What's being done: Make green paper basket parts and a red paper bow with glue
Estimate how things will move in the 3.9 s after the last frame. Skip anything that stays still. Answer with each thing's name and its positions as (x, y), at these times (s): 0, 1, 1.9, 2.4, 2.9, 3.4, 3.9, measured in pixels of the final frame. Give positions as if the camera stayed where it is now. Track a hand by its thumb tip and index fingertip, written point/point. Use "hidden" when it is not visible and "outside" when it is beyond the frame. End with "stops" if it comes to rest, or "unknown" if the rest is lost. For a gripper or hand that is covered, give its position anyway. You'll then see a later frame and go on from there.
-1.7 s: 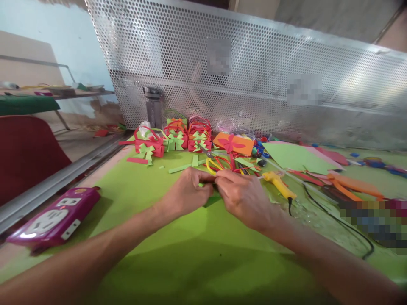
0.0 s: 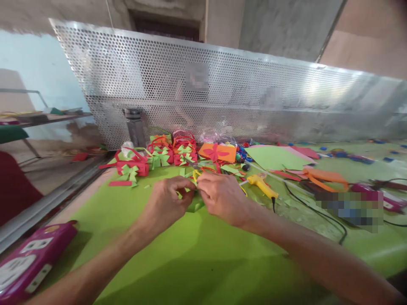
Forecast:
folded green paper basket: (194, 202) (210, 174) (177, 169) (183, 169) (186, 170) stops
yellow hot glue gun: (260, 184) (257, 182) (209, 180) (199, 205) stops
left hand: (190, 192)/(198, 196) (199, 171)/(202, 170) (166, 169)/(169, 169) (170, 172)/(178, 173) (174, 173)/(181, 171) stops
right hand: (202, 189)/(201, 195) (256, 183)/(260, 179) (215, 195)/(204, 174) (217, 212)/(199, 195) (212, 218)/(198, 198) (214, 212)/(199, 194) (219, 213)/(200, 194)

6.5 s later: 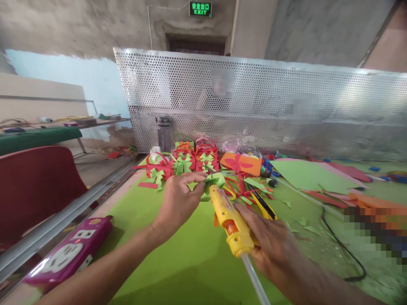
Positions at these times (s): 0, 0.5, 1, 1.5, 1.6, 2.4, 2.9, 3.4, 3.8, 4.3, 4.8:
folded green paper basket: (216, 180) (216, 180) (216, 180) (217, 181) (216, 181) (220, 190) (222, 193) (219, 196) (213, 200) (212, 202) (213, 204)
yellow hot glue gun: (230, 221) (230, 222) (230, 222) (229, 223) (230, 221) (289, 189) (280, 195) (279, 198) (279, 201) (278, 206) (278, 206)
left hand: (204, 183)/(210, 183) (204, 183)/(210, 183) (204, 183)/(210, 184) (205, 183)/(211, 184) (204, 183)/(210, 184) (208, 190)/(211, 190) (210, 192)/(212, 194) (209, 192)/(215, 198) (205, 194)/(214, 198) (204, 196)/(212, 197) (202, 198)/(211, 200)
right hand: (251, 232)/(232, 209) (254, 232)/(233, 210) (253, 232)/(232, 211) (252, 235)/(231, 209) (254, 234)/(233, 206) (292, 201)/(294, 176) (287, 208)/(278, 192) (256, 188)/(254, 185) (219, 190)/(211, 188) (219, 189)/(214, 194) (213, 191)/(217, 199)

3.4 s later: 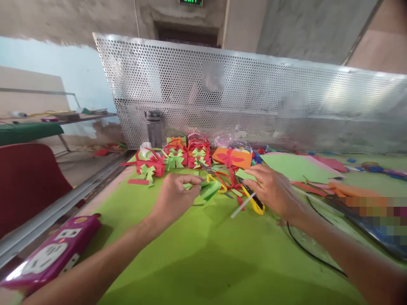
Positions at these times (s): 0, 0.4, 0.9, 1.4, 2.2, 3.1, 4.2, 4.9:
folded green paper basket: (210, 190) (204, 194) (204, 196) (204, 198) (207, 197) (204, 196) stops
left hand: (200, 186)/(206, 191) (196, 189)/(205, 192) (195, 190)/(203, 191) (193, 192)/(202, 194) unknown
right hand: (246, 181)/(244, 178) (210, 184)/(202, 183) (210, 183)/(205, 189) (204, 185)/(208, 193) (208, 189)/(205, 190) (209, 187)/(206, 193) stops

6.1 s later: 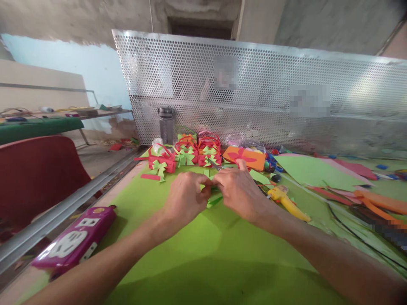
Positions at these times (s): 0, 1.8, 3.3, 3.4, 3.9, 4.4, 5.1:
folded green paper basket: (214, 197) (212, 187) (203, 179) (203, 179) (201, 168) (203, 168) (205, 170)
left hand: (207, 188)/(215, 189) (202, 165)/(208, 169) (193, 168)/(204, 159) (191, 168)/(203, 159) (184, 161)/(193, 149) (186, 163)/(197, 148) (189, 166)/(198, 152)
right hand: (225, 184)/(217, 191) (222, 176)/(219, 181) (223, 185)/(216, 183) (225, 186)/(215, 184) (219, 161)/(229, 180) (216, 163)/(225, 177) (214, 166)/(223, 179)

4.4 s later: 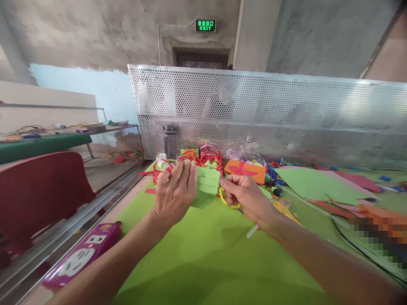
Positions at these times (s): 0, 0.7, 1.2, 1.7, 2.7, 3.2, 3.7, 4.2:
folded green paper basket: (206, 185) (209, 186) (223, 177) (224, 193) (224, 205) (226, 203) (226, 201) (224, 205)
left hand: (190, 180)/(201, 166) (194, 182)/(202, 169) (194, 177)/(198, 175) (204, 200)/(202, 197) (207, 206)/(203, 210) (209, 208)/(203, 207) (210, 210)/(203, 211) (210, 207)/(199, 209)
right hand: (218, 180)/(227, 193) (217, 183)/(225, 195) (244, 180)/(252, 192) (241, 201)/(249, 213) (240, 212)/(249, 223) (243, 211)/(251, 219) stops

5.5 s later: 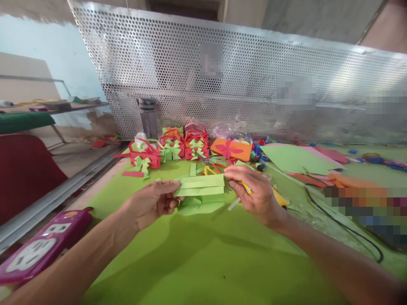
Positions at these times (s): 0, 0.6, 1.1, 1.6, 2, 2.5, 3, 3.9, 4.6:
folded green paper basket: (202, 194) (203, 192) (208, 182) (201, 194) (203, 185) (208, 191) (222, 197) (210, 191) (208, 195)
left hand: (184, 185)/(178, 189) (180, 176)/(179, 181) (192, 190)/(186, 168) (192, 190)/(191, 183) (197, 194)/(175, 165) (206, 204)/(190, 176) (214, 196)/(206, 190) (200, 178)/(199, 177) (208, 187)/(202, 185)
right hand: (233, 183)/(223, 177) (232, 183)/(221, 184) (222, 188)/(221, 190) (224, 194)/(216, 194) (222, 193)/(221, 198) (216, 209)/(214, 216) (200, 229)/(199, 230) (225, 202)/(225, 195) (222, 187)/(226, 172)

